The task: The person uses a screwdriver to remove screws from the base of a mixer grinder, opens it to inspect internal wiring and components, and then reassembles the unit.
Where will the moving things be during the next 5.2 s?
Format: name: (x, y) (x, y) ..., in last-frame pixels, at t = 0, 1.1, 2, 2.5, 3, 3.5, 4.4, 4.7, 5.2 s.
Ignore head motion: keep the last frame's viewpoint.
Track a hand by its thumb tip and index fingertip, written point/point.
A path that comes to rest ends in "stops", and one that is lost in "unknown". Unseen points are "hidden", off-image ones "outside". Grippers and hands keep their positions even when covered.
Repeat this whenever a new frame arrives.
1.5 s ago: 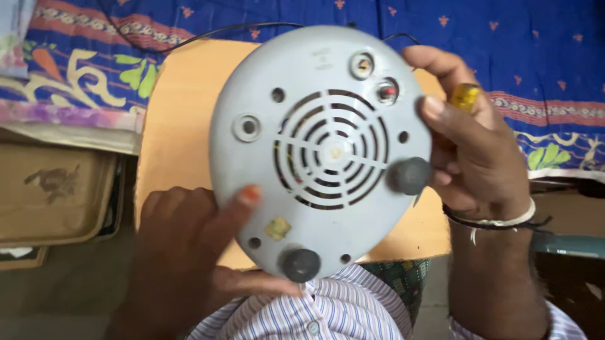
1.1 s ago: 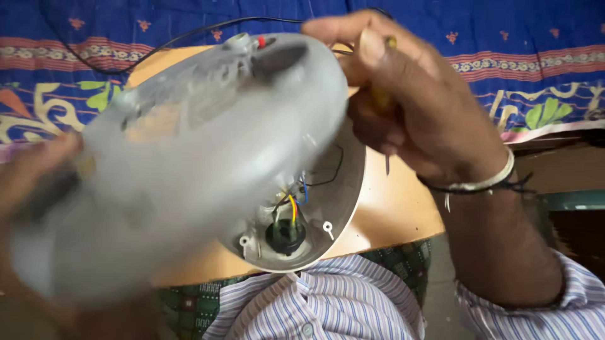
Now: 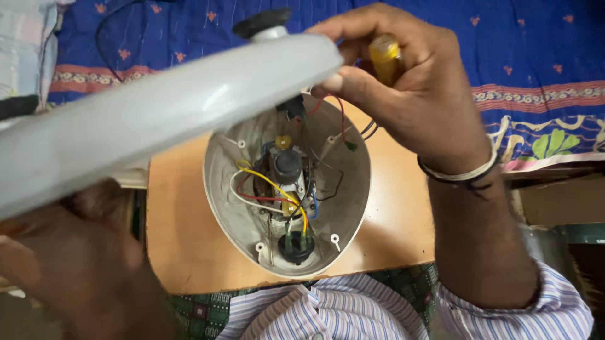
grey vented base cover: (156, 118) (179, 125) (201, 117) (207, 131) (205, 139) (218, 191) (224, 189) (234, 183) (263, 167)
yellow-handled screwdriver: (386, 61) (351, 128) (391, 102) (406, 96) (395, 99) (382, 129) (384, 137) (387, 129) (365, 142)
red wire with green connector: (344, 127) (335, 95) (337, 92) (336, 93) (342, 92) (339, 134) (339, 130) hidden hidden
left hand: (85, 167)/(74, 157) (120, 160)/(57, 152) (142, 155)/(122, 144) (158, 145)/(140, 141) (156, 149)/(142, 149) (178, 176)/(161, 169) (187, 191)/(171, 175) (187, 193)/(171, 174) (206, 201)/(189, 178)
right hand: (321, 75)/(315, 35) (340, 137)/(357, 119) (337, 112)/(355, 89) (351, 115)/(368, 104) (343, 101)/(358, 67) (330, 141)/(348, 127) (332, 131)/(365, 111) (329, 129)/(345, 128) (322, 128)/(335, 117)

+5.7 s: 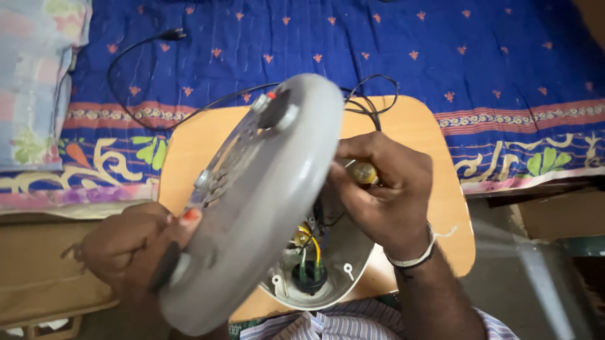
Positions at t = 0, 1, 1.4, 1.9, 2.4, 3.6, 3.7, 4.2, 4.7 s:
grey vented base cover: (257, 198) (292, 198) (261, 165) (273, 166) (287, 169) (300, 166) (309, 170) (255, 151) (287, 129)
yellow-handled screwdriver: (362, 174) (362, 180) (364, 176) (361, 175) (364, 182) (371, 177) (371, 178) (396, 181) (356, 172)
red wire with green connector: hidden hidden (313, 146) (310, 146) (315, 151) (336, 141) (330, 143) (305, 147) (309, 143)
left hand: (208, 226)/(197, 230) (325, 306)/(262, 178) (260, 215)/(258, 124) (272, 208)/(259, 135) (290, 214)/(269, 126) (313, 229)/(291, 134) (314, 231)/(291, 135) (265, 184)/(240, 127) (285, 152)/(238, 137)
right hand: (334, 161)/(339, 153) (325, 172)/(331, 134) (323, 169)/(329, 153) (324, 166)/(323, 155) (328, 169)/(328, 163) (336, 162)/(344, 166) (336, 162)/(345, 166) (331, 158)/(354, 144) (319, 154)/(323, 141)

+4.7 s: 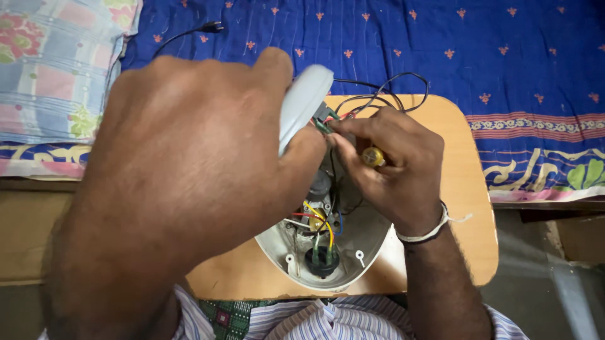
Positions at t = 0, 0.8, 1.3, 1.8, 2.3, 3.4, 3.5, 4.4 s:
grey vented base cover: (302, 106) (327, 98) (341, 108) (309, 122) (300, 146) (294, 152) (287, 150) (285, 208)
yellow-handled screwdriver: (372, 158) (378, 147) (382, 146) (377, 151) (368, 186) (351, 193) (349, 181) (394, 153)
red wire with green connector: (326, 126) hidden hidden (341, 121) (361, 131) (348, 128) (340, 125) (337, 131)
left hand: (299, 128)/(256, 112) (321, 129)/(280, 112) (322, 153)/(295, 128) (304, 149)/(288, 111) (306, 186)/(276, 120) (301, 195)/(283, 101) (300, 182)/(275, 107) (206, 155)/(189, 114)
right hand: (337, 138)/(341, 125) (342, 145)/(353, 134) (337, 140)/(358, 142) (339, 135)/(353, 134) (337, 154)/(348, 150) (328, 159)/(334, 148) (325, 162)/(332, 148) (344, 153)/(342, 130)

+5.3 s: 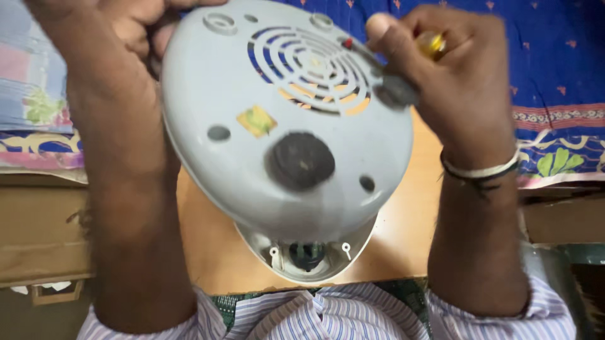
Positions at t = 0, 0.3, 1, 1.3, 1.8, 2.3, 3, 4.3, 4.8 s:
grey vented base cover: (288, 115) (301, 70) (327, 126) (369, 131) (380, 151) (344, 141) (287, 172) (378, 136) (376, 120)
yellow-handled screwdriver: (431, 45) (430, 32) (445, 99) (475, 144) (459, 134) (446, 126) (417, 162) hidden hidden
left hand: outside/(192, 42) outside/(190, 3) (108, 24)/(230, 64) (207, 13)/(245, 32) (279, 62)/(269, 95) (212, 63)/(249, 91) (196, 89)/(222, 81) (235, 97)/(210, 100) (250, 146)/(211, 128)
right hand: (379, 23)/(385, 50) (382, 7)/(369, 45) (400, 90)/(398, 69) (426, 158)/(429, 89) (423, 142)/(434, 86) (404, 136)/(404, 85) (368, 228)/(376, 103) (394, 59)/(397, 18) (397, 87)/(406, 48)

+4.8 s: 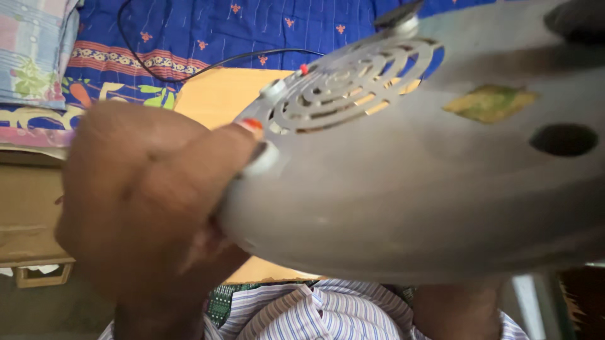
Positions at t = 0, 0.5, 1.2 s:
grey vented base cover: (425, 142) (420, 116) (270, 74)
left hand: (278, 157)/(243, 139) (314, 171)/(279, 145) (214, 121)/(155, 133)
right hand: (429, 100)/(437, 57) (400, 171)/(419, 149) (355, 140)/(364, 125)

